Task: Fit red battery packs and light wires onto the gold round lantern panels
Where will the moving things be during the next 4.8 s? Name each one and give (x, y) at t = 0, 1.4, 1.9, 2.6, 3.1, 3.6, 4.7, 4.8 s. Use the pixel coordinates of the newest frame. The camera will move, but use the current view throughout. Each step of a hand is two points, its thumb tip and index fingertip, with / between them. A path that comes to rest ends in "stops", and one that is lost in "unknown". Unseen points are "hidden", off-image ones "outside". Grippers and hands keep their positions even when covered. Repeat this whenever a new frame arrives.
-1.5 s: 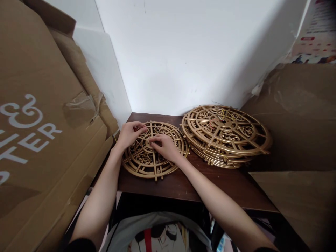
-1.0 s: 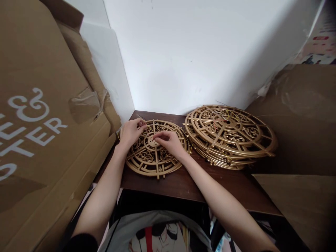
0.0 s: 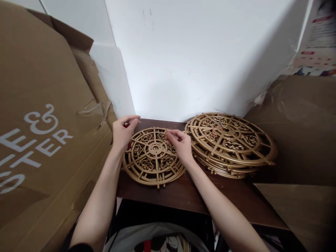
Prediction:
small red snips: hidden (153, 146) (150, 142) (153, 145) (132, 141) hidden hidden hidden
left hand: (140, 121)/(143, 119) (152, 139)/(151, 132) (154, 130)/(156, 130) (154, 132)/(157, 138) (134, 129)/(135, 141) (116, 152)/(116, 165) unknown

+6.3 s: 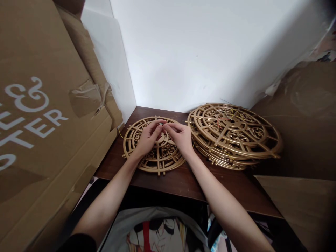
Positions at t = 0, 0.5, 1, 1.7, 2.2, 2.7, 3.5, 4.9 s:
small red snips: hidden hidden hidden (159, 134) (155, 133) (156, 133) (155, 125) (155, 128)
left hand: (163, 126)/(167, 122) (162, 126)/(167, 124) (159, 123)/(166, 129) (162, 121)/(163, 134) (157, 120)/(159, 130) (155, 118)/(155, 125) (148, 115)/(144, 118) (150, 120)/(146, 123)
right hand: (164, 126)/(162, 127) (163, 127)/(161, 129) (162, 128)/(160, 129) (163, 126)/(161, 130) (162, 127)/(161, 124) (160, 131)/(157, 131) (165, 127)/(165, 133) (160, 133)/(160, 136)

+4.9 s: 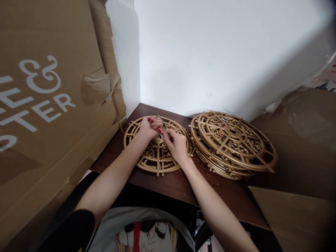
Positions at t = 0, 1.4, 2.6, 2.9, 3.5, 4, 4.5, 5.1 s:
small red snips: (158, 128) (156, 128) (164, 129) (156, 118) (156, 119) (148, 124) (153, 126) (140, 109)
left hand: (155, 118)/(150, 121) (155, 111)/(149, 118) (175, 132)/(172, 137) (166, 117)/(166, 122) (163, 119)/(165, 119) (155, 121)/(156, 115) (163, 122)/(152, 109) (146, 109)/(137, 95)
right hand: (164, 134)/(163, 136) (167, 132)/(165, 138) (188, 122)/(182, 121) (164, 134)/(160, 132) (154, 143)/(150, 141) (161, 135)/(158, 134) (166, 129)/(167, 127) (167, 128)/(168, 129)

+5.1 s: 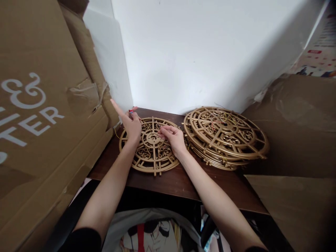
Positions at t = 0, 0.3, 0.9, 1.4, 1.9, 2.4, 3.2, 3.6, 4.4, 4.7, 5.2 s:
small red snips: (132, 113) (149, 118) (154, 121) (152, 121) (153, 121) (152, 120) (149, 131) (149, 135) stops
left hand: (138, 112)/(128, 99) (159, 117)/(158, 115) (164, 126)/(164, 116) (163, 126)/(164, 116) (163, 126)/(164, 116) (164, 125)/(163, 117) (159, 118)/(158, 120) (160, 126)/(161, 125) (162, 128)/(165, 124) stops

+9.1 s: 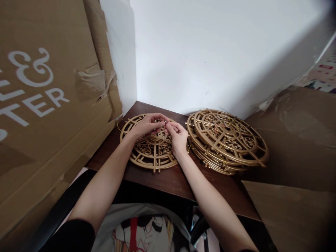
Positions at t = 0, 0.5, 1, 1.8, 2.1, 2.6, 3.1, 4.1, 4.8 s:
left hand: (167, 125)/(169, 123) (167, 124)/(168, 123) (167, 124)/(169, 120) (168, 125)/(169, 121) (168, 125)/(169, 122) (167, 125)/(169, 121) (167, 125)/(168, 122) (157, 117)/(155, 114) (156, 116)/(155, 115)
right hand: (167, 124)/(167, 124) (166, 124)/(168, 125) (166, 125)/(168, 124) (167, 125)/(168, 124) (167, 125)/(168, 124) (167, 125)/(168, 124) (167, 125)/(168, 124) (148, 139)/(148, 141) (150, 139)/(151, 141)

